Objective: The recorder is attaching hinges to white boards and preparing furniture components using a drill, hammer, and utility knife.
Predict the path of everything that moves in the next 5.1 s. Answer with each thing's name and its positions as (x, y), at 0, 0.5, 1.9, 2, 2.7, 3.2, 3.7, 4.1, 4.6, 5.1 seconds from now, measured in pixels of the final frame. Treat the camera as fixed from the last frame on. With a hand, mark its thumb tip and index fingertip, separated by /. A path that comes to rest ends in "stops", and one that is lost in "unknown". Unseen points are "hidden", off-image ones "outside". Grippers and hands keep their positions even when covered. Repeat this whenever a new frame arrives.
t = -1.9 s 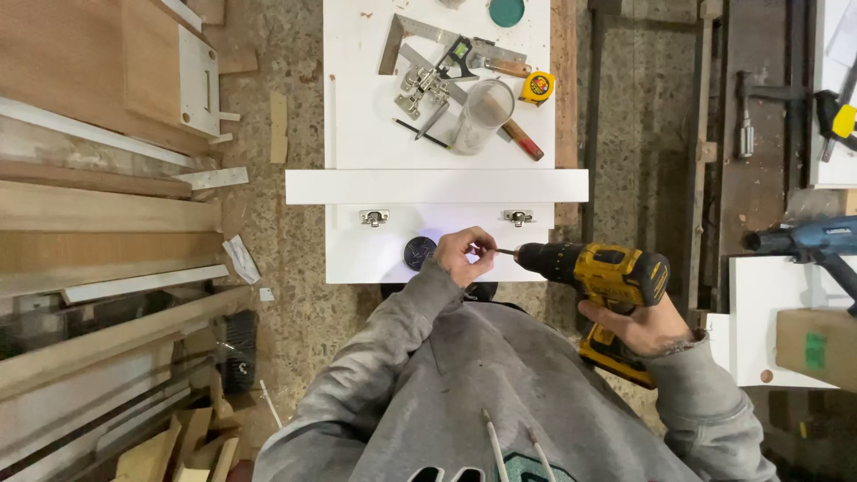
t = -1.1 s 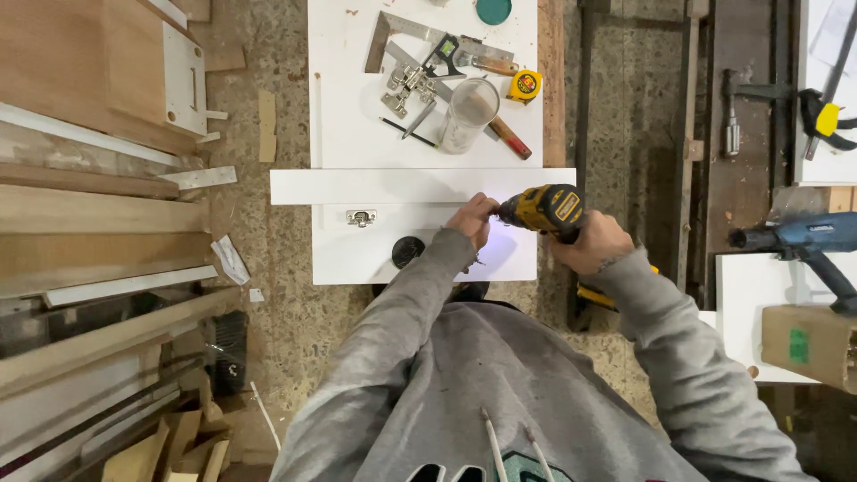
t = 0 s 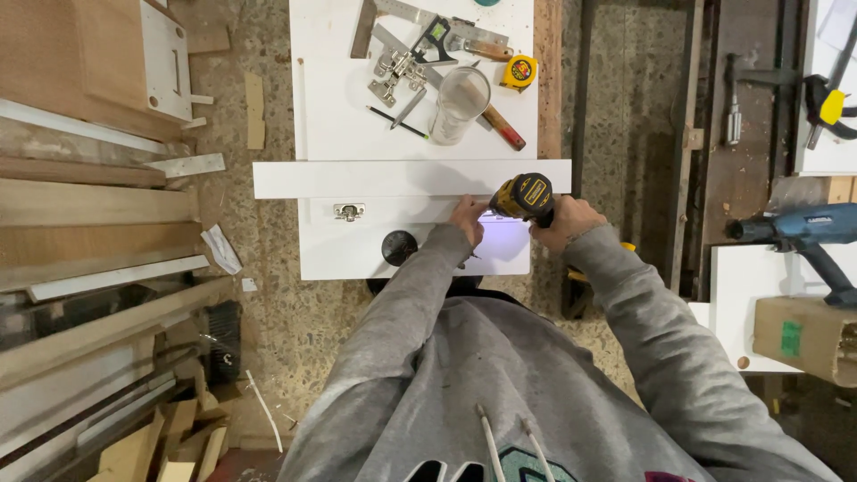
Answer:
yellow and black cordless drill: (526, 198) (527, 201) (524, 200) (532, 191) (521, 222) (513, 231) (496, 241) stops
left hand: (475, 224)/(494, 202) (472, 226)/(491, 207) (401, 248)/(401, 240) (401, 248)/(401, 240) (406, 237)/(405, 228) (412, 239)/(401, 229) (408, 233)/(408, 223) (410, 234)/(411, 225) (410, 220)/(407, 209) (401, 219)/(403, 209)
right hand: (536, 231)/(542, 214) (536, 231)/(545, 208) (542, 228)/(548, 209) (545, 225)/(553, 210) (528, 259)/(542, 246) (519, 267)/(540, 251) (502, 273)/(521, 265) (501, 279)/(517, 268) (501, 278)/(516, 259) (481, 274)/(477, 246)

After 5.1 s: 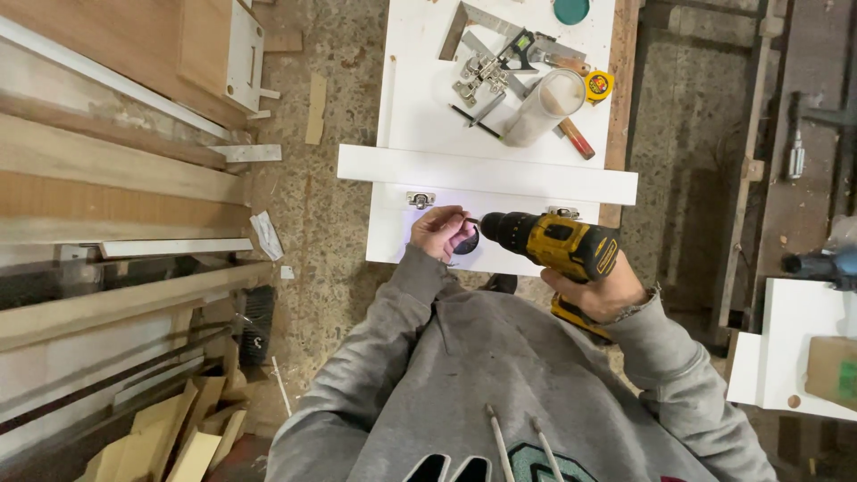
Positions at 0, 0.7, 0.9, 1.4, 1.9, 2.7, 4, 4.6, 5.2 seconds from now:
yellow and black cordless drill: (565, 245) (564, 241) (553, 231) (486, 190) (476, 180) (475, 178) (476, 188) (481, 192) (594, 219)
left hand: (456, 218)/(460, 209) (459, 218)/(462, 207) (460, 222)/(463, 215) (437, 195)/(453, 197) (449, 203)/(457, 198) (448, 198)/(452, 199) (442, 210)/(441, 202) (435, 209)/(440, 202) (469, 246)/(468, 236)
right hand: (546, 277)/(543, 249) (543, 274)/(542, 247) (537, 267)/(537, 236) (497, 225)/(509, 216) (488, 215)/(498, 206) (487, 210)/(498, 205) (493, 218)/(502, 206) (502, 218)/(503, 200) (594, 251)/(604, 228)

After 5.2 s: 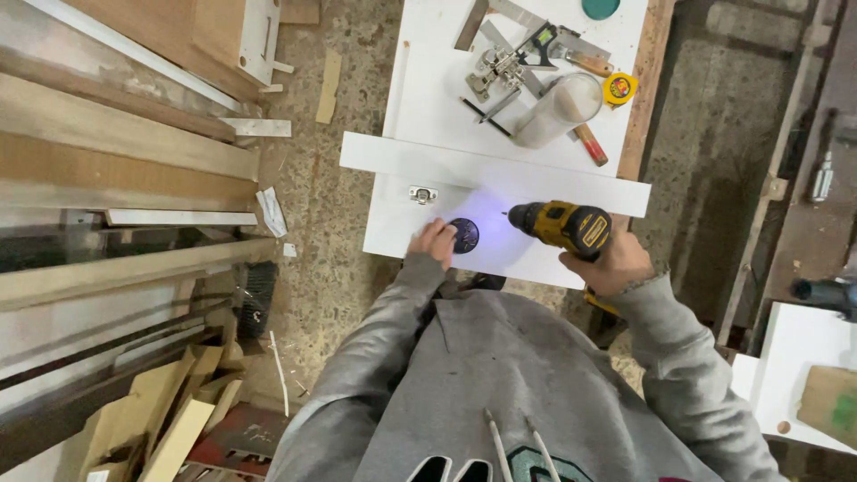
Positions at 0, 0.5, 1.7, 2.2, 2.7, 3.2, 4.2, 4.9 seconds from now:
yellow and black cordless drill: (569, 226) (601, 264) (440, 282) (447, 246) (429, 165) stops
left hand: (451, 239)/(451, 229) (457, 241)/(461, 228) (351, 169)/(360, 166) (370, 171)/(375, 167) (389, 182)/(408, 172) (396, 199)/(415, 184) stops
right hand: (566, 259)/(579, 236) (600, 297)/(611, 279) (425, 234)/(437, 218) (419, 242)/(434, 224) (422, 200)/(447, 197) (426, 194)/(444, 189) (424, 192)/(442, 187) (434, 195)/(454, 187)

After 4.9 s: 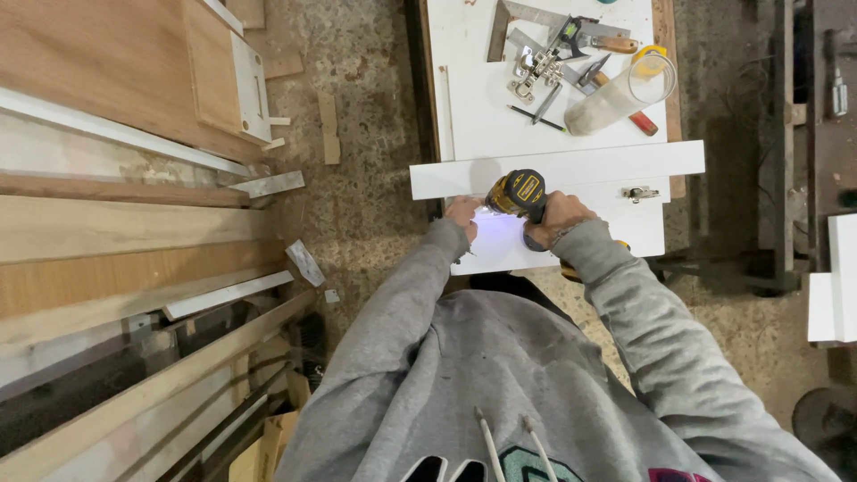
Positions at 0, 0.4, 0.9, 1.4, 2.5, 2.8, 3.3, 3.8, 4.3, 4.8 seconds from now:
yellow and black cordless drill: (518, 193) (521, 197) (520, 195) (522, 195) (526, 186) (598, 192) (669, 295) (725, 291) (746, 302) (744, 311)
long white board strip: (556, 170) (556, 170) (556, 170) (556, 170) (556, 170) (556, 170) (556, 170) (556, 170) (556, 170) (552, 193)
left hand: (467, 222)/(479, 203) (467, 212)/(477, 195) (491, 206)/(521, 169) (494, 211)/(519, 172) (507, 212)/(520, 166) (496, 222)/(500, 193) (478, 228)/(493, 213) (485, 235)/(495, 223) (556, 259)/(568, 193) (553, 236)/(579, 179)
right hand: (531, 225)/(547, 211) (534, 232)/(546, 220) (539, 228)/(552, 216) (543, 228)/(552, 212) (544, 220)/(550, 199) (589, 228)/(604, 210) (654, 323)/(667, 307) (712, 321)/(721, 304) (730, 329)/(740, 309) (730, 336)/(742, 315)

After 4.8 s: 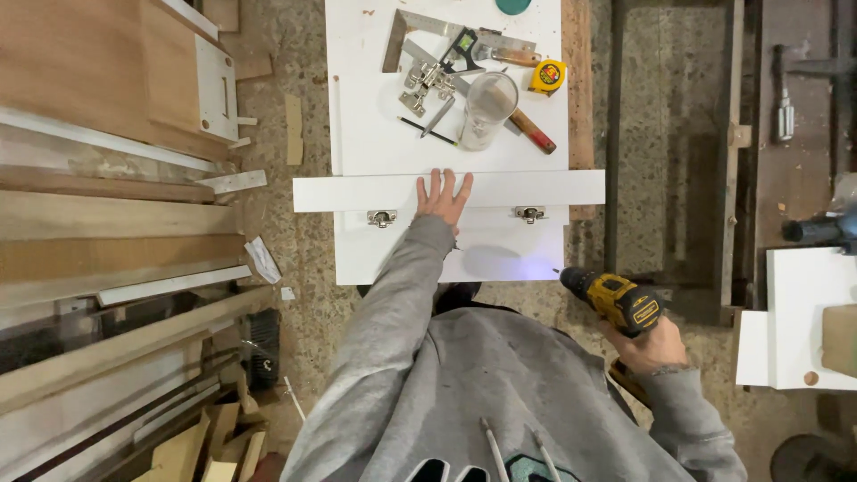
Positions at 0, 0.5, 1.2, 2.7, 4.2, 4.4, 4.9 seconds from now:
yellow and black cordless drill: (621, 301) (630, 280) (645, 229) (630, 214) (603, 194) (602, 193) (598, 199)
left hand: (455, 232)/(468, 174) (459, 220)/(476, 173) (468, 197)/(481, 168) (464, 217)/(475, 161) (466, 230)/(481, 164) stops
right hand: (606, 326)/(621, 305) (610, 307)/(618, 282) (624, 258)/(633, 243) (614, 242)/(620, 221) (608, 223)/(621, 206) stops

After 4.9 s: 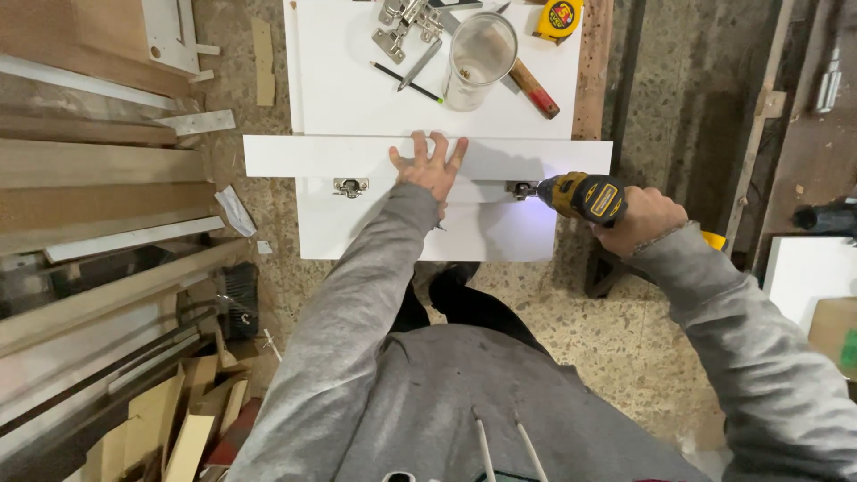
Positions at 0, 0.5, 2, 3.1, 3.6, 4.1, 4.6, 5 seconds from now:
yellow and black cordless drill: (587, 197) (586, 197) (590, 192) (560, 188) (553, 190) (564, 187) (566, 195) (566, 197)
left hand: (441, 212)/(463, 140) (442, 210)/(463, 140) (441, 206)/(463, 137) (433, 202)/(465, 140) (439, 197)/(466, 136) (451, 173)/(466, 136) stops
right hand: (598, 227)/(613, 214) (605, 230)/(617, 216) (603, 221)/(620, 203) (564, 226)/(574, 206) (570, 224)/(591, 207) (598, 206)/(582, 176) (603, 202)/(581, 181) (603, 195)/(580, 178)

